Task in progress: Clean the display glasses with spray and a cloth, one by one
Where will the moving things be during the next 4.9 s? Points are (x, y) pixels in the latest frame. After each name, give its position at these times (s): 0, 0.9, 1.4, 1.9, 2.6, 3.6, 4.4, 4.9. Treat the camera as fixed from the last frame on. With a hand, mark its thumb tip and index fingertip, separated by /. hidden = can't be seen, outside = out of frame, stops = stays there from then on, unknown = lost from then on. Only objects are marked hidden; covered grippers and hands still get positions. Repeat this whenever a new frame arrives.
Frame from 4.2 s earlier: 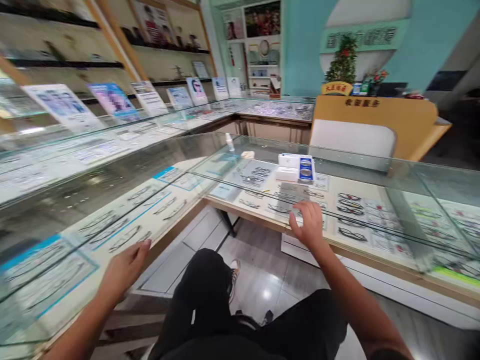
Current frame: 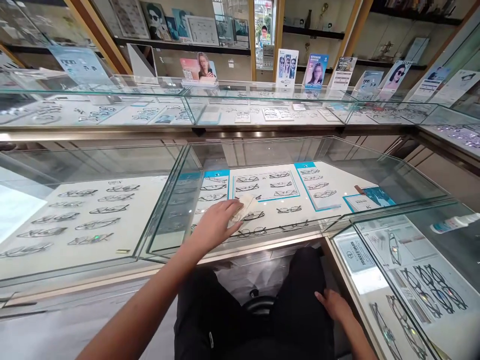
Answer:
cream cleaning cloth: (242, 208) (156, 204) (155, 202) (155, 201) (141, 205) stops
glass display case door: (240, 243) (252, 243) (253, 252) (252, 286) (255, 280) stops
bunch of pink-framed glasses: (322, 190) (322, 190) (322, 190) (322, 190) (322, 190) (322, 190) (325, 192) (316, 212)
left hand: (242, 220)/(242, 208) (158, 231)/(153, 215) (161, 226)/(155, 211) (159, 229)/(154, 212) (275, 271)/(276, 276) (323, 190)/(319, 189) (320, 193)/(319, 195) (310, 212)/(307, 216)

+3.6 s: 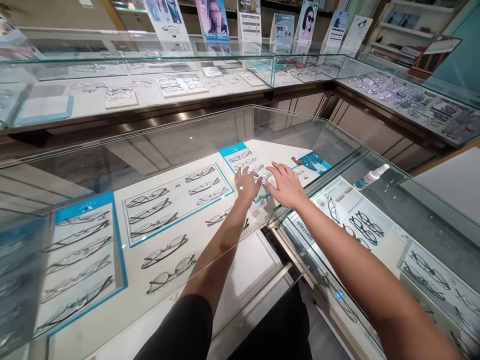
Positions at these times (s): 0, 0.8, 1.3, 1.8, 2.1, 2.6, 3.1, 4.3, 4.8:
bunch of pink-framed glasses: (259, 182) (262, 180) (255, 210) (247, 280) (251, 256) (260, 161) (266, 164) (262, 174) (262, 174)
left hand: (259, 178)/(257, 177) (258, 181)/(258, 184) (249, 212)/(249, 216) (242, 285)/(240, 294) (244, 261)/(242, 267) (256, 160)/(251, 166) (262, 166)/(257, 169) (245, 269)/(245, 276) (253, 249)/(256, 253)
right hand: (266, 183)/(265, 169) (266, 184)/(266, 169) (266, 182)/(267, 166) (268, 177)/(269, 163) (265, 180)/(265, 178) (262, 203)/(257, 197) (262, 202)/(262, 197) (309, 219)/(326, 198) (259, 213)/(264, 201)

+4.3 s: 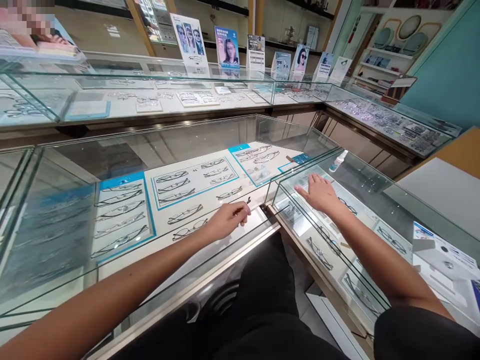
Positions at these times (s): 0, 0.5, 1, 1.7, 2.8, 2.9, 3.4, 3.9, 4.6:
bunch of thin pinkish glasses: (246, 156) (246, 156) (246, 156) (247, 155) (256, 170) (255, 183) (247, 223) (262, 150) (256, 145)
left hand: (249, 209)/(248, 217) (253, 213)/(255, 218) (246, 167)/(246, 167) (248, 159)/(248, 160) (262, 174)/(261, 170) (257, 187)/(257, 187) (245, 227)/(245, 232) (259, 157)/(255, 162) (252, 145)/(249, 146)
right hand: (294, 185)/(308, 175) (259, 182)/(262, 176) (259, 183)/(261, 179) (261, 186)/(257, 177) (260, 182)/(259, 177) stops

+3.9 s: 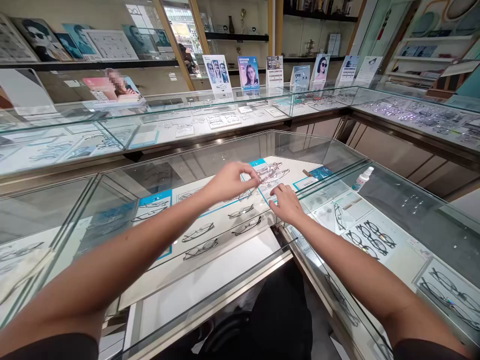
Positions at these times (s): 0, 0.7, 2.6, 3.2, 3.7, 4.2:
bunch of thin pinkish glasses: (264, 174) (268, 163) (272, 161) stops
bunch of black-framed glasses: (244, 219) (244, 219) (239, 222) (227, 243) (186, 250) (219, 196)
left hand: (260, 182)/(257, 187) (264, 163)/(262, 164) (140, 293)/(108, 278) (139, 294)/(110, 278) (135, 303)/(108, 284) (134, 307)/(107, 289)
right hand: (271, 201)/(271, 196) (269, 201)/(268, 196) (247, 223)/(249, 222) (240, 242)/(240, 242) (208, 245)/(204, 249) (235, 190)/(235, 193)

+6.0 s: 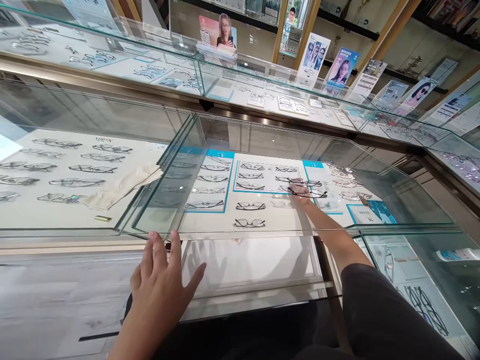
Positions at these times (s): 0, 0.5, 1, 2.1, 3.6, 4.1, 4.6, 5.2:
bunch of thin dark-framed glasses: (288, 183) (283, 188) (278, 193) (293, 167) (302, 175) stops
dark-framed glasses: (287, 169) (287, 169) (287, 169) (287, 169) (287, 169) hidden hidden (227, 279)
left hand: (198, 259)/(174, 233) (197, 259)/(172, 234) (198, 252)/(174, 227) (200, 252)/(178, 226) (197, 255)/(167, 233) (196, 264)/(168, 236) (198, 259)/(170, 235) (183, 256)/(171, 230)

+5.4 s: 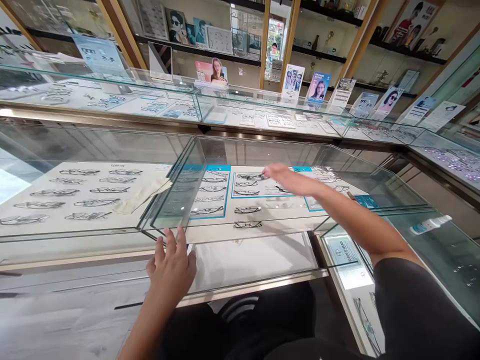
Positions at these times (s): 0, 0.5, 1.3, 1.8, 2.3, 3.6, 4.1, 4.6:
dark-framed glasses: (253, 177) (284, 162) (285, 165) stops
bunch of dark metal-rimmed glasses: (247, 217) (247, 217) (247, 217) (245, 217) (245, 215) (246, 187) (247, 188) (250, 189)
right hand: (264, 170)/(261, 183) (281, 152)/(282, 160) (247, 266)/(255, 261) (248, 226)/(250, 217) (249, 221)/(251, 217) (258, 191)/(258, 192) (259, 195)/(260, 197) (267, 212)/(265, 209)

